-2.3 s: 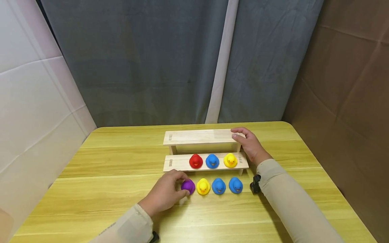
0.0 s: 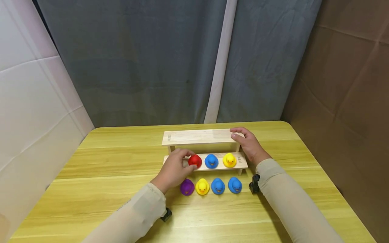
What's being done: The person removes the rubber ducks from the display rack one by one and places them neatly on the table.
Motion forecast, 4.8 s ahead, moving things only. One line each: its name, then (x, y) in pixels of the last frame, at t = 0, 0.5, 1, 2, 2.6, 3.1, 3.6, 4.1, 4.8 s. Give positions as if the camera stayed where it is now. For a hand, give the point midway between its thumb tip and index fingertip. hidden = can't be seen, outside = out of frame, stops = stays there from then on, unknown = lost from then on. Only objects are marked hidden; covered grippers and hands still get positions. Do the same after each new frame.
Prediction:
red rubber duck: (195, 161) (195, 163) (195, 168) (193, 183) (193, 191) (195, 198) (196, 202) stops
left hand: (188, 161) (187, 162) (187, 169) (186, 185) (186, 193) (188, 200) (188, 203) (188, 204) (187, 181)

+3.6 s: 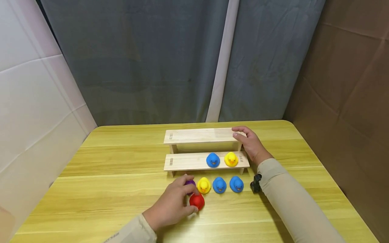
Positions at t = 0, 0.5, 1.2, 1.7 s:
left hand: (189, 202) (189, 203) (189, 180) (165, 139)

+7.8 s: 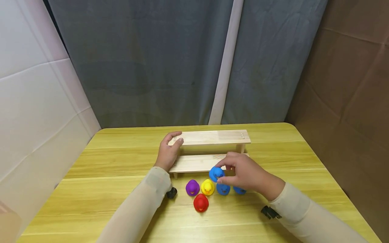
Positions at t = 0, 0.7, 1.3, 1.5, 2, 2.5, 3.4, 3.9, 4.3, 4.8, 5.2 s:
blue rubber duck: (216, 174) (216, 192) (217, 199) (218, 200) stops
right hand: (208, 175) (207, 193) (208, 201) (207, 202) (206, 204) (208, 206) (209, 199) (223, 169) (227, 161) stops

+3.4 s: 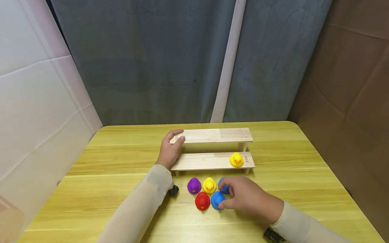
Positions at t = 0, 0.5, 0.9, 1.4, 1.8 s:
right hand: (211, 198) (225, 167) (229, 160) stops

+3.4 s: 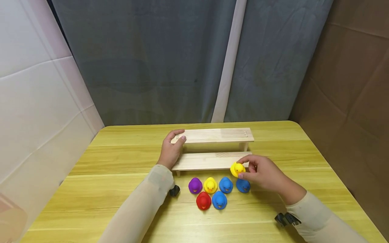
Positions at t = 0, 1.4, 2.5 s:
yellow rubber duck: (238, 169) (237, 191) (237, 200)
right hand: (229, 169) (228, 190) (227, 201)

